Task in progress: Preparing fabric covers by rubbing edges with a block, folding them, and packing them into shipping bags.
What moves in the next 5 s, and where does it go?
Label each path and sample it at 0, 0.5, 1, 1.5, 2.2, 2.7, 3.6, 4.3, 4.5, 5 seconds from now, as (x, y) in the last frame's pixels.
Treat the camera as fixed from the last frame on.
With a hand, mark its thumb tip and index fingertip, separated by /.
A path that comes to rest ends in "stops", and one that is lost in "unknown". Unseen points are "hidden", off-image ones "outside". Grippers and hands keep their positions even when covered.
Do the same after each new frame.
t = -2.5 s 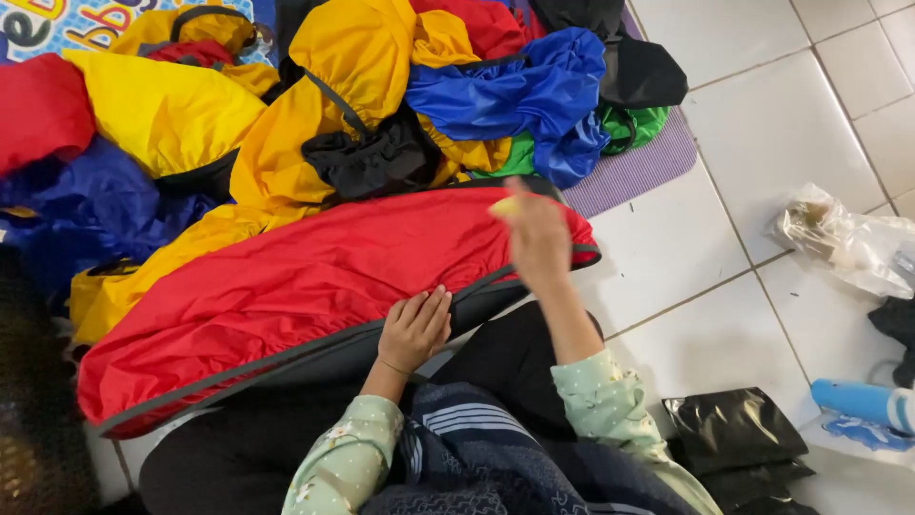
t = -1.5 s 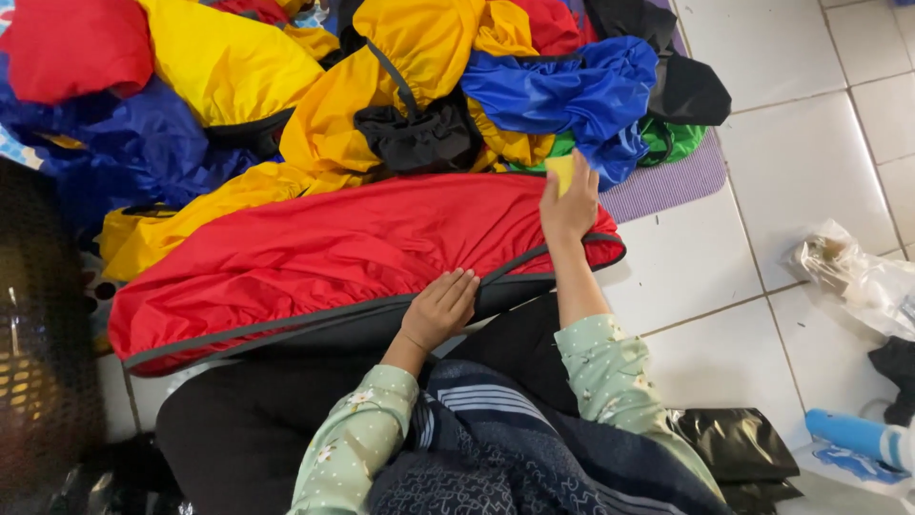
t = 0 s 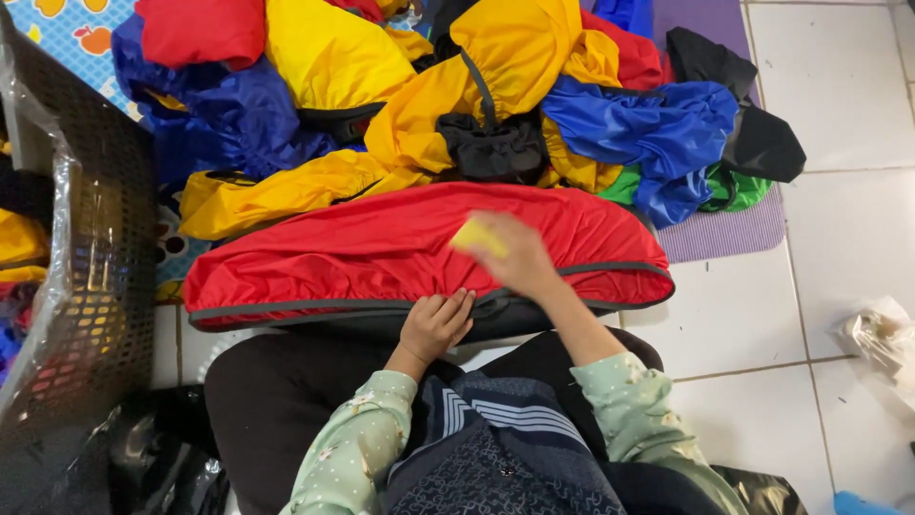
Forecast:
red fabric cover with gray trim: (426, 253) (417, 256) (394, 260) (406, 259) (428, 253) (400, 261) (437, 275) (440, 275) (434, 261) (430, 267)
yellow rubbing block: (478, 239) (563, 199) (421, 175) (347, 194) (224, 243) (378, 229) (687, 320) (640, 338) stops
left hand: (473, 319)/(473, 295) (466, 319)/(471, 287) (409, 363)/(410, 294) (416, 340)/(423, 292) (424, 332)/(431, 299) (417, 348)/(415, 294) (324, 278)/(309, 251) (487, 291)/(490, 257) (479, 275)/(465, 231) (496, 296)/(492, 250)
right hand: (464, 250)/(473, 218) (556, 197)/(575, 175) (426, 179)/(429, 158) (347, 193)/(348, 176) (212, 243)/(210, 216) (371, 227)/(377, 205) (700, 319)/(702, 315) (682, 297)/(684, 290) (648, 298)/(643, 309) (630, 310)/(656, 303)

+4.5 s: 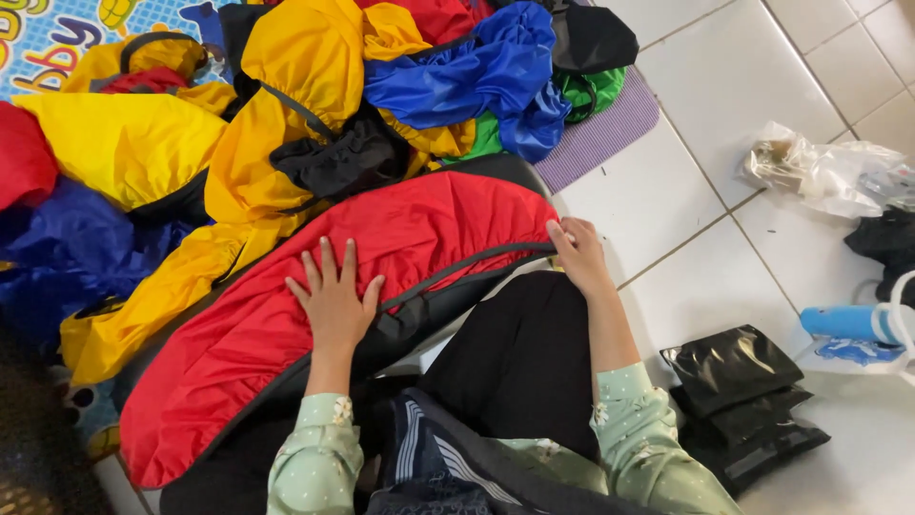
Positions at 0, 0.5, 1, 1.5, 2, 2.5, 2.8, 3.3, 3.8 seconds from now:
red fabric cover with gray trim: (332, 286) (329, 294) (305, 312) (293, 316) (303, 315) (314, 306) (328, 294) (316, 305) (335, 292)
left hand: (383, 278)/(351, 243) (406, 291)/(380, 250) (479, 300)/(486, 278) (446, 320)/(443, 307) (202, 429)/(86, 472) (164, 457)/(109, 473) (166, 443)/(173, 442) (139, 453)/(141, 460) (287, 358)/(267, 332)
right hand: (549, 224)/(553, 235) (538, 244)/(561, 225) (447, 256)/(458, 226) (388, 264)/(391, 239) (382, 299)/(382, 245) (367, 307)/(364, 259) stops

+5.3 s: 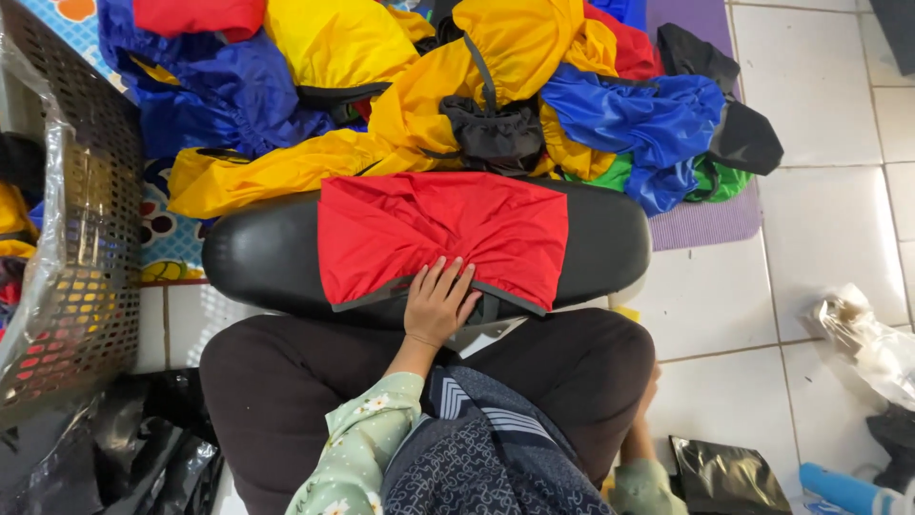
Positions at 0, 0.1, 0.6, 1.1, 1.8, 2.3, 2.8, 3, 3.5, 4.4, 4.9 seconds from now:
yellow rubbing block: (626, 313) (633, 308) (667, 282) (588, 190) (538, 235) (536, 211) (348, 154) (329, 272) (474, 215) (586, 224) (586, 224)
left hand: (479, 294)/(473, 267) (479, 295)/(470, 268) (495, 285)/(463, 272) (496, 279)/(467, 248) (491, 276)/(463, 248) (482, 272)/(461, 249) (463, 269)/(458, 269) (485, 277)/(468, 249) (482, 271)/(463, 247) (473, 272)/(463, 249) (510, 317)/(483, 261)
right hand: (623, 363)/(636, 337) (618, 362)/(631, 346) (668, 278)/(686, 264) (587, 185)/(605, 170) (527, 235)/(539, 215) (534, 206)/(550, 195) (346, 145)/(362, 139) (322, 276)/(332, 264) (477, 210)/(488, 204) (602, 222)/(620, 213) (517, 273)/(540, 234)

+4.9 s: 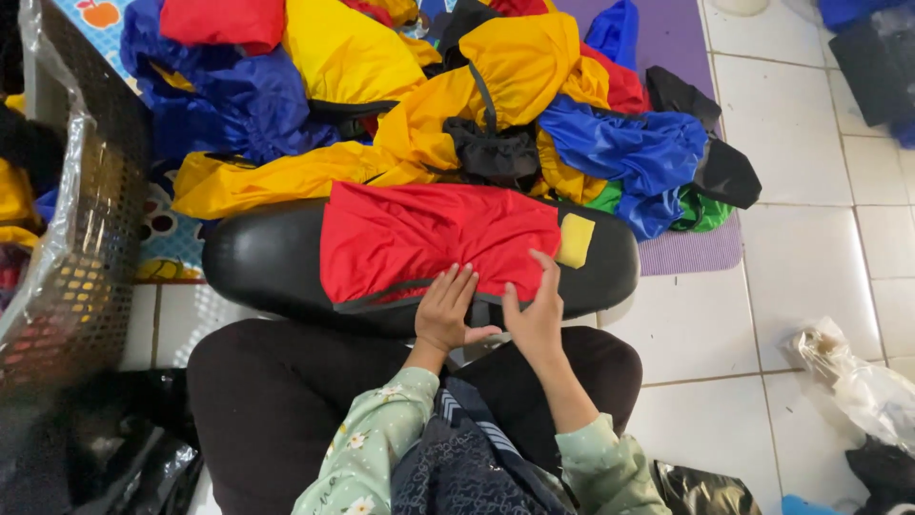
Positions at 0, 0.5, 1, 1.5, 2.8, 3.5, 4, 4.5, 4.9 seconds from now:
red fabric cover with gray trim: (436, 240) (414, 234) (405, 245) (407, 248) (401, 246) (413, 257) (411, 270) (410, 279) (407, 283)
yellow rubbing block: (575, 240) (575, 240) (575, 240) (575, 240) (440, 261) (468, 220) (441, 259) (402, 291) (429, 246)
left hand: (502, 330)/(478, 274) (397, 323)/(419, 298) (437, 309)/(351, 299) (403, 290)/(391, 281) (472, 317)/(418, 277) (450, 322)/(436, 299) (383, 300)/(364, 310) (409, 328)/(350, 294) (403, 327)/(341, 300)
right hand: (511, 285)/(534, 248) (418, 290)/(424, 262) (427, 270)/(466, 218) (429, 271)/(458, 219) (433, 271)/(426, 256) (471, 221)/(466, 207) (446, 263)/(435, 242) (397, 302)/(386, 285) (428, 248)/(423, 237)

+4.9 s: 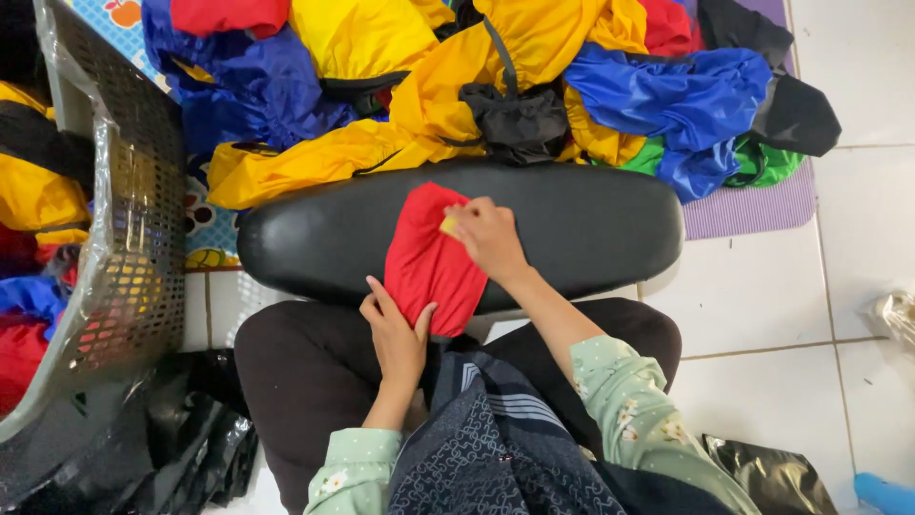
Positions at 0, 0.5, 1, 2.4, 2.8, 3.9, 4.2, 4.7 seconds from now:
red fabric cover with gray trim: (435, 262) (464, 291) (461, 281) (492, 237) (454, 265) (443, 262) (435, 244) (419, 239)
yellow rubbing block: (452, 225) (440, 237) (445, 250) (444, 258) (558, 206) (532, 227) stops
left hand: (433, 305)/(371, 281) (453, 330)/(436, 321) (449, 310)/(428, 294) (467, 290)/(466, 292) (408, 278)/(427, 250) (420, 304)/(433, 269) (379, 273)/(391, 246) (375, 227)/(382, 249)
right hand: (454, 225)/(449, 213) (441, 238)/(439, 225) (445, 247)/(438, 233) (445, 257)/(437, 241) (561, 201)/(569, 189) (469, 292)/(457, 263) (470, 218)/(479, 250) (450, 219)/(462, 229)

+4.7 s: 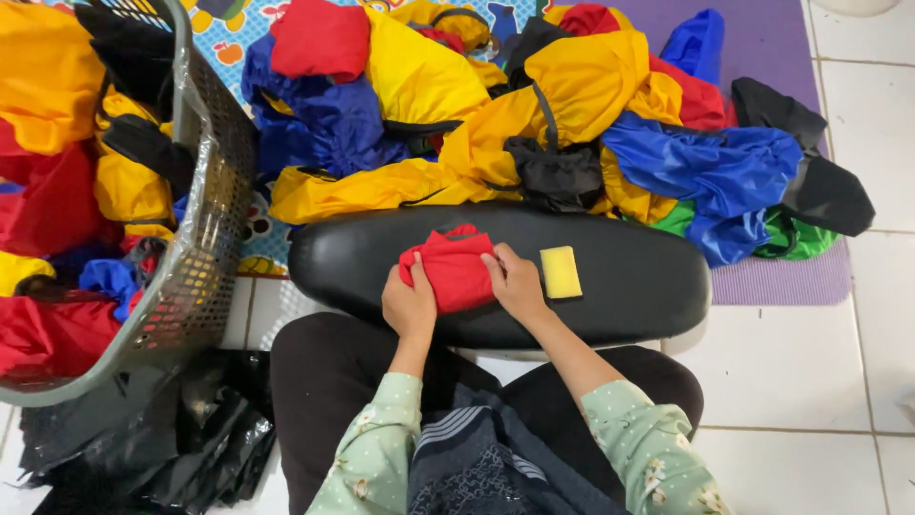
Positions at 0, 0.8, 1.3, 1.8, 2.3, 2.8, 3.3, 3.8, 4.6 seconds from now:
red fabric cover with gray trim: (453, 272) (492, 277) (503, 277) (503, 273) (514, 249) (493, 247) (497, 248) (495, 252) (489, 252)
yellow rubbing block: (560, 272) (556, 273) (493, 259) (527, 255) (575, 230) (534, 221) (552, 221) (562, 244) (562, 247)
left hand: (415, 255)/(418, 276) (479, 257)/(472, 242) (477, 262)/(469, 241) (497, 255)/(471, 236) (502, 255)/(487, 216) (495, 287)/(513, 265) (500, 288)/(509, 269) (494, 293)/(505, 270) (490, 290)/(497, 276)
right hand: (485, 256)/(494, 267) (554, 268)/(563, 235) (500, 263)/(494, 245) (518, 254)/(529, 240) (574, 225)/(589, 213) (528, 222)/(531, 217) (548, 212)/(556, 198) (554, 238)/(571, 218) (563, 249)/(574, 224)

